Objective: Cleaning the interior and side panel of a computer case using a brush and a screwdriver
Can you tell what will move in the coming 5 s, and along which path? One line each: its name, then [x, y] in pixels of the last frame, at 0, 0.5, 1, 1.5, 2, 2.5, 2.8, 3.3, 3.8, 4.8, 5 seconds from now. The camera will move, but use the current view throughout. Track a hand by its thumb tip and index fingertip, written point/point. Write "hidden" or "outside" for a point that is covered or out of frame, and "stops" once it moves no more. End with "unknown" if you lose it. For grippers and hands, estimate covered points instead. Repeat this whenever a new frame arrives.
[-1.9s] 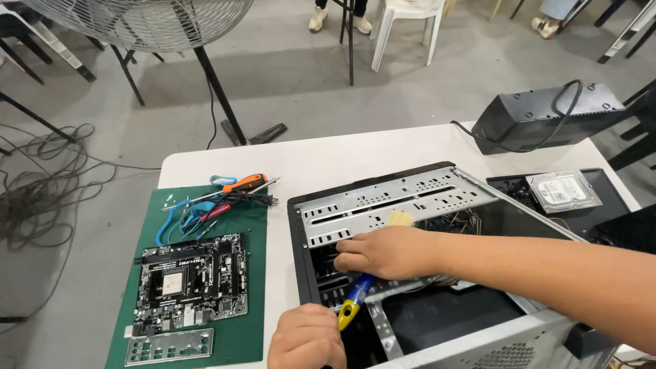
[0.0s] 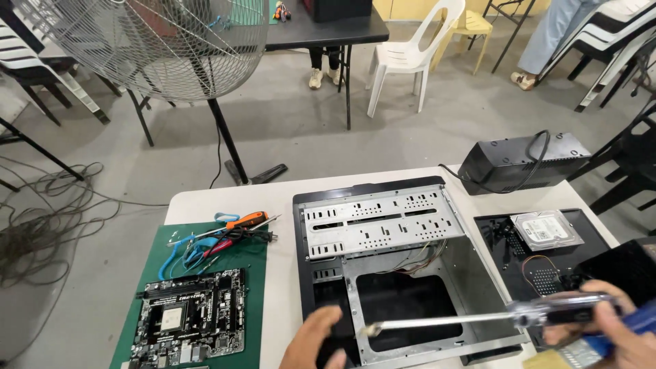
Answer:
blue and yellow paintbrush: [610, 336] [566, 313] [572, 341] [524, 332] [500, 341] [415, 368] [411, 363] outside outside [464, 351] [470, 351]
long screwdriver with clear black handle: [507, 316] [471, 319] [515, 284] hidden hidden hidden hidden hidden hidden hidden hidden
small metal bracket: [371, 330] [355, 360] hidden hidden hidden hidden hidden hidden [372, 328] hidden hidden
left hand: [341, 347]/[341, 316] [362, 336]/[362, 365] unknown
right hand: [599, 305]/[587, 289] [537, 295]/[529, 277] [562, 306]/[541, 312] [507, 345]/[505, 353] [508, 339]/[459, 325] [370, 358]/[374, 358] [376, 340]/[370, 337] [383, 361]/[383, 359] [368, 360]/[368, 359] [384, 351]/[379, 337] [388, 341]/[383, 330]

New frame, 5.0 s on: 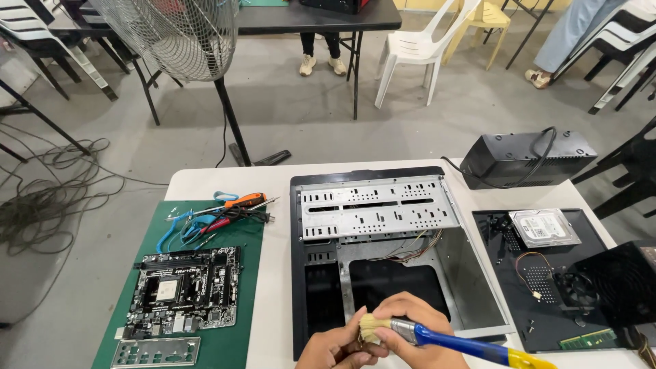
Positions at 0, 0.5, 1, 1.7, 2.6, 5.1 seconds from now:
open metal computer case: [392, 256] [392, 256] [392, 256] [392, 256] [388, 260] [391, 225]
blue and yellow paintbrush: [456, 344] [443, 357] [442, 354] [474, 306] [565, 314] [538, 303]
left hand: [369, 348]/[368, 308] [367, 361]/[383, 337] [364, 358]/[374, 337] [235, 334]/[210, 337] [268, 319]/[266, 305] [484, 278]/[472, 267]
right hand: [376, 329]/[372, 318] [391, 366]/[371, 358] [363, 356]/[364, 342] [419, 287]/[412, 286] [540, 306]/[522, 303] outside

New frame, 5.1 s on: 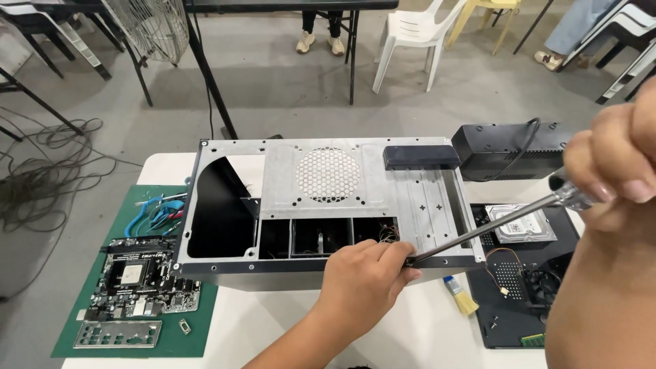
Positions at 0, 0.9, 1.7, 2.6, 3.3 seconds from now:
long screwdriver with clear black handle: [543, 203] [521, 162] [529, 185] [546, 173] [528, 160]
left hand: [418, 266]/[407, 255] [362, 223]/[387, 201] [371, 227]/[384, 198] [447, 254]/[440, 247] [435, 249]/[431, 239]
right hand: outside outside/[556, 55] outside/[557, 108] outside/[574, 69] outside/[580, 33]

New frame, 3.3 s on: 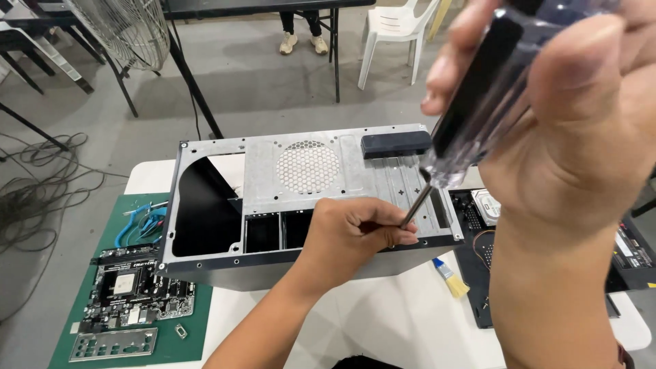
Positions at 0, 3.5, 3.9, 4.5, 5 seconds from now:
blue and yellow paintbrush: [450, 278] [450, 278] [450, 278] [466, 294] [480, 309]
long screwdriver with clear black handle: [461, 138] [498, 363] [451, 278] [427, 289] [405, 298]
black case side panel: [272, 276] [331, 355] [328, 354] [317, 364] outside
left hand: [409, 237]/[405, 228] [201, 324]/[224, 332] [236, 356]/[253, 350] outside outside
right hand: [627, 63]/[501, 10] outside [450, 250]/[454, 247] [436, 257]/[445, 249] [474, 291]/[477, 298]

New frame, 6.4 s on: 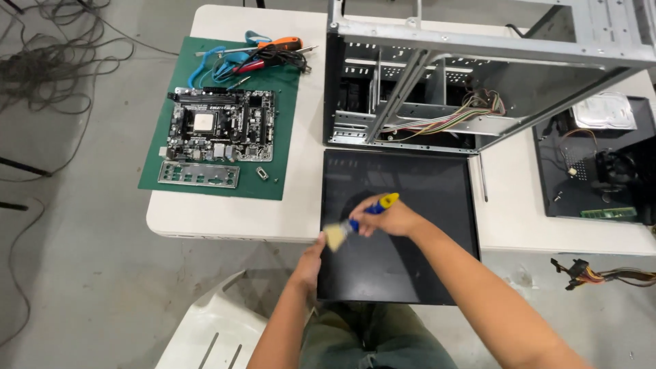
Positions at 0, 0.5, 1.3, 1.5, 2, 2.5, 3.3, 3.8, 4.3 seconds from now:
blue and yellow paintbrush: [361, 218] [408, 295] [515, 319] outside [481, 359] [558, 355] [626, 280] [508, 294] [484, 292]
black case side panel: [398, 225] [397, 223] [401, 260] [394, 253] [407, 246] [459, 266] [433, 245] [494, 260] [500, 247]
left hand: [319, 233]/[324, 245] [317, 228]/[314, 236] [334, 272]/[342, 285] [326, 284]/[334, 301] [328, 312]/[332, 318] [362, 319]/[363, 321] [339, 319]/[325, 324] [373, 328]/[361, 316] [371, 321]/[360, 308]
right hand: [356, 216]/[354, 214] [405, 293]/[397, 289] [495, 314]/[484, 304] outside/[412, 364] [451, 336]/[444, 310] [509, 318]/[503, 303] [592, 244]/[586, 230] [493, 259]/[493, 253] [468, 262]/[463, 255]

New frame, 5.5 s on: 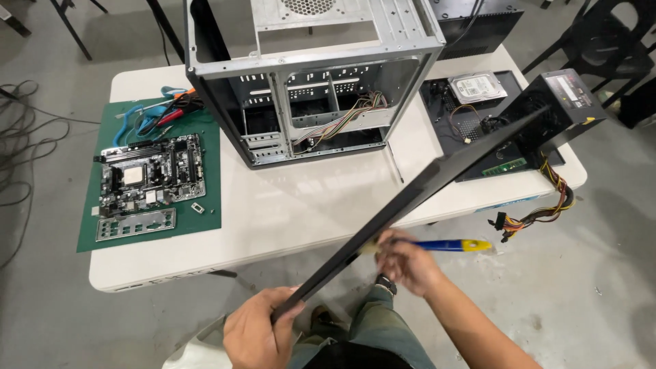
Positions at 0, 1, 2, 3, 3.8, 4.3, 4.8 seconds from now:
blue and yellow paintbrush: [430, 246] [503, 272] outside outside [601, 67] [618, 76] [624, 62]
black case side panel: [405, 205] [338, 186] [650, 69] [568, 44] [530, 37] [526, 54] [529, 56]
left hand: [291, 298]/[293, 291] [270, 258]/[275, 264] [551, 71]/[542, 85] [485, 63]/[486, 75] [482, 50]/[462, 67] [458, 78]/[436, 89] [409, 121]/[413, 110]
right hand: [387, 247]/[384, 242] [472, 246]/[460, 248] outside [645, 66]/[642, 64] [586, 57]/[587, 51] [603, 68]/[605, 71] [617, 76]/[610, 68]

